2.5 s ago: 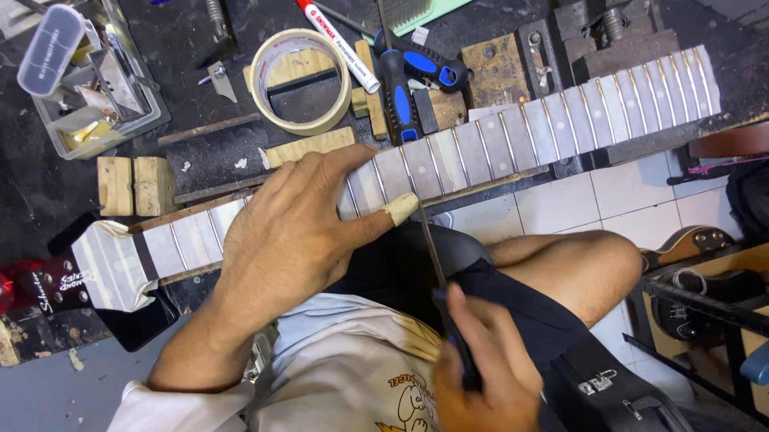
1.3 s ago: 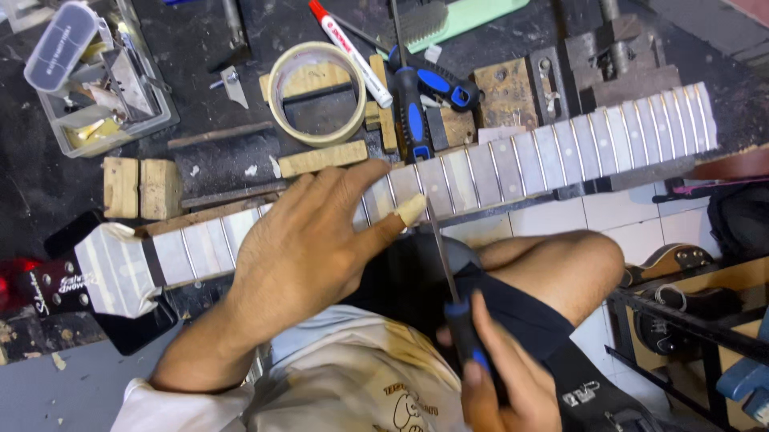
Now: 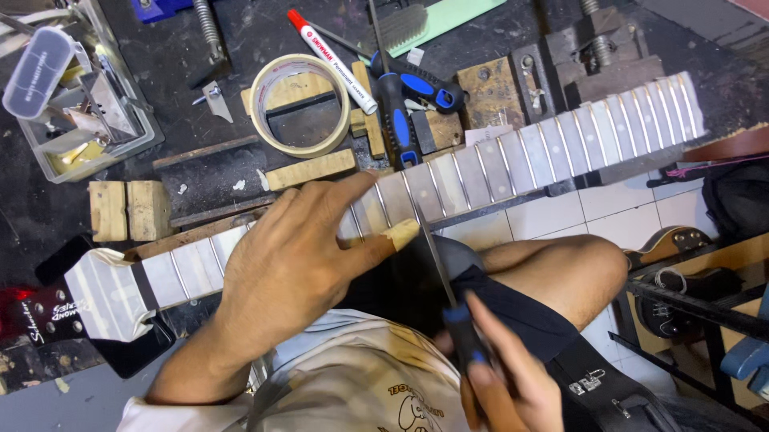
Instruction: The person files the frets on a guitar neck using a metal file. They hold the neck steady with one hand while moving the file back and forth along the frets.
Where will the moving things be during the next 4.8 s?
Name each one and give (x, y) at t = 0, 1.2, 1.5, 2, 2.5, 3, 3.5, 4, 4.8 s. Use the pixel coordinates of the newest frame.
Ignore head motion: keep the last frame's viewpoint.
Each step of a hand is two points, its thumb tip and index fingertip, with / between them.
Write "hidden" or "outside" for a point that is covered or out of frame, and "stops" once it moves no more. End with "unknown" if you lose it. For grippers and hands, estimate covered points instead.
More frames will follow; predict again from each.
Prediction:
metal file with blue and black handle: (454, 307) (445, 307) (453, 294) (447, 310) (440, 285) (446, 298) (439, 316) (432, 273) (430, 252)
left hand: (378, 245)/(382, 234) (374, 238)/(388, 232) (378, 243)/(380, 238) (357, 241)/(395, 232) (379, 232)/(386, 213) (363, 231)/(394, 219) (369, 234)/(383, 225) (355, 230)/(393, 212) (356, 233)/(385, 218)
right hand: (470, 358)/(471, 295) (458, 363)/(457, 298) (464, 350)/(472, 294) (455, 369)/(455, 324) (437, 357)/(443, 286) (450, 368)/(446, 300) (447, 369)/(451, 323) (432, 331)/(443, 271) (426, 342)/(437, 264)

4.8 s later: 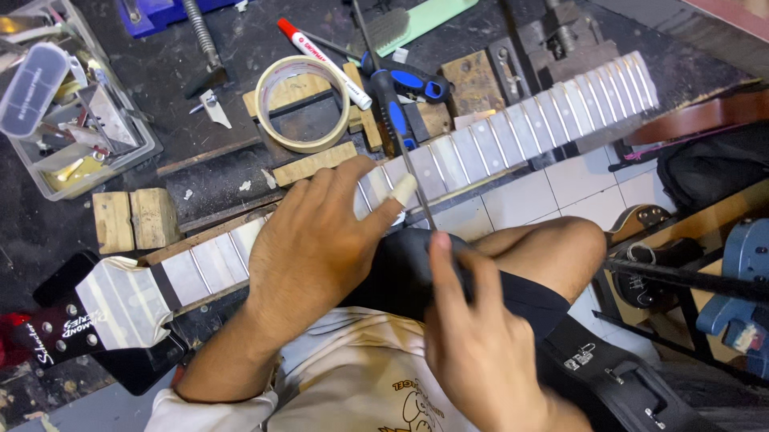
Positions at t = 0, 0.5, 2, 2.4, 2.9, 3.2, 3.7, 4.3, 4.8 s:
metal file with blue and black handle: (434, 230) (427, 211) (438, 208) (456, 265) (453, 254) (465, 274) (457, 246) (440, 226) (453, 230)
left hand: (367, 216)/(394, 198) (369, 217)/(397, 198) (383, 219)/(401, 210) (370, 223)/(406, 206) (373, 224)/(403, 206) (372, 228)/(413, 213) (392, 225)/(401, 218) (381, 223)/(406, 216) (394, 221)/(405, 214)
right hand: (438, 315)/(443, 239) (431, 297)/(438, 221) (462, 254)/(458, 204) (473, 299)/(470, 256) (471, 297)/(468, 250) (485, 311)/(477, 266) (481, 292)/(477, 239) (465, 279)/(462, 225) (475, 280)/(471, 224)

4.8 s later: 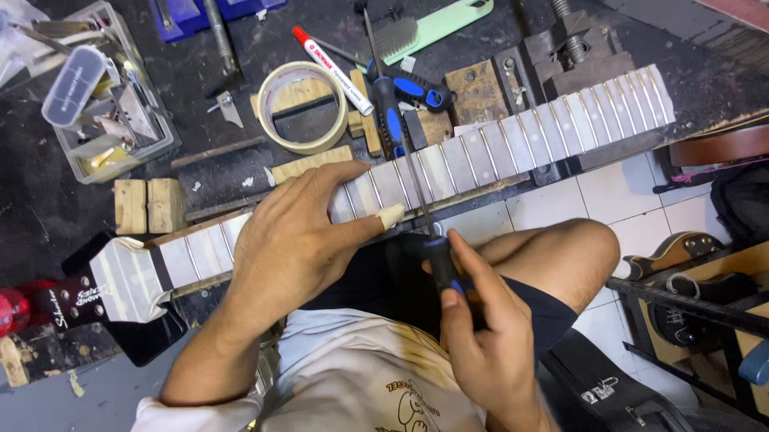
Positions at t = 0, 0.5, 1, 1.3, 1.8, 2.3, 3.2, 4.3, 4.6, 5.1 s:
metal file with blue and black handle: (434, 239) (416, 227) (413, 218) (411, 214) (410, 209) (435, 277) (416, 299) (390, 222) (415, 291) (420, 311)
left hand: (374, 225)/(384, 218) (372, 225)/(383, 212) (366, 218)/(383, 198) (370, 216)/(376, 198) (371, 215)/(378, 195) (369, 224)/(389, 201) (337, 240)/(365, 224) (326, 243)/(360, 215) (324, 239)/(361, 214) (314, 241)/(356, 233)
right hand: (453, 292)/(453, 234) (436, 293)/(434, 233) (435, 293)/(429, 233) (431, 286)/(425, 225) (427, 275)/(421, 209) (456, 324)/(447, 268) (437, 352)/(436, 294) (407, 287)/(403, 225) (432, 333)/(420, 280) (439, 355)/(433, 301)

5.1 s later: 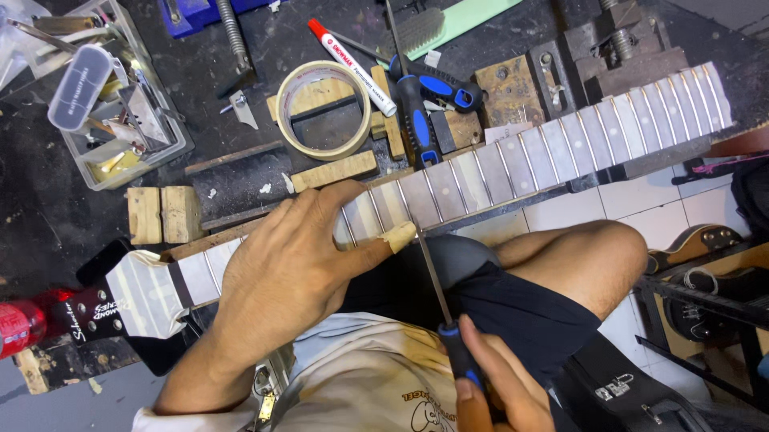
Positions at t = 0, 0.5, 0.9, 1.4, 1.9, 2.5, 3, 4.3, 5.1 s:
metal file with blue and black handle: (448, 325) (446, 319) (445, 283) (425, 261) (427, 270) (450, 315) (424, 247) (442, 298) (450, 327)
left hand: (338, 255)/(381, 246) (343, 250)/(379, 246) (357, 244)/(380, 242) (351, 249)/(391, 237) (352, 251)/(386, 236) (352, 245)/(389, 222) (358, 247)/(388, 219) (349, 255)/(387, 239) (364, 251)/(383, 240)
right hand: (468, 372)/(462, 316) (461, 365)/(453, 311) (462, 342)/(462, 280) (442, 328)/(444, 273) (443, 330)/(442, 272) (463, 359)/(455, 301) (441, 313)/(438, 248) (460, 350)/(455, 285) (468, 370)/(461, 307)

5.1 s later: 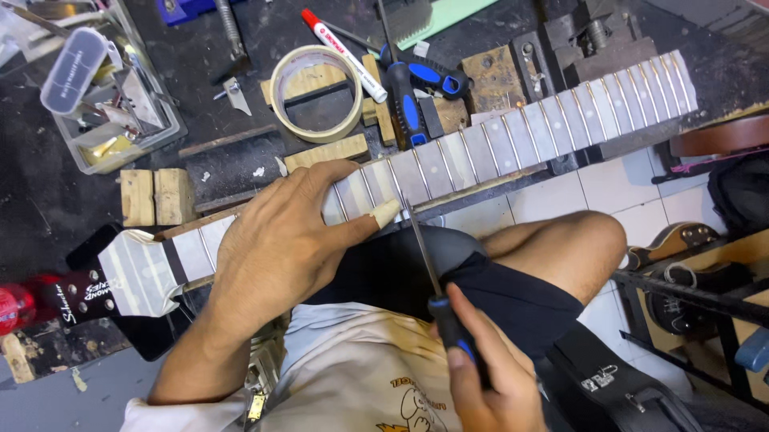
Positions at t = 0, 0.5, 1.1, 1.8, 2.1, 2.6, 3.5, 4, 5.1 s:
metal file with blue and black handle: (439, 298) (437, 265) (452, 253) (440, 297) (423, 250) (429, 275) (434, 280) (419, 273) (408, 221)
left hand: (356, 224)/(375, 213) (347, 220)/(375, 211) (348, 226)/(368, 216) (326, 232)/(383, 210) (326, 226)/(385, 201) (320, 220)/(381, 196) (325, 225)/(377, 207) (337, 234)/(371, 211) (329, 230)/(376, 210)
right hand: (456, 338)/(449, 278) (455, 319)/(455, 260) (462, 306)/(467, 248) (443, 350)/(435, 300) (421, 326)/(424, 257) (426, 345)/(424, 275) (435, 343)/(435, 280) (423, 318)/(427, 279) (417, 283)/(416, 228)

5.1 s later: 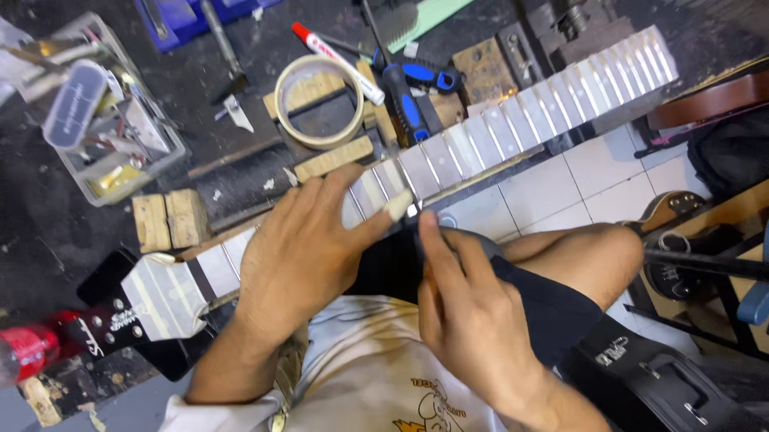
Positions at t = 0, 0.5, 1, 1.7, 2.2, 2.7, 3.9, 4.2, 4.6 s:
metal file with blue and black handle: (422, 216) (451, 273) (437, 245) (451, 280) (450, 278) (437, 251) (434, 238) (423, 220) (453, 278)
right hand: (437, 275)/(431, 221) (469, 318)/(459, 277) (450, 315)/(439, 260) (459, 335)/(450, 282) (463, 334)/(450, 277) (449, 312)/(444, 259) (444, 307)/(440, 249) (438, 289)/(430, 232) (463, 321)/(462, 282)

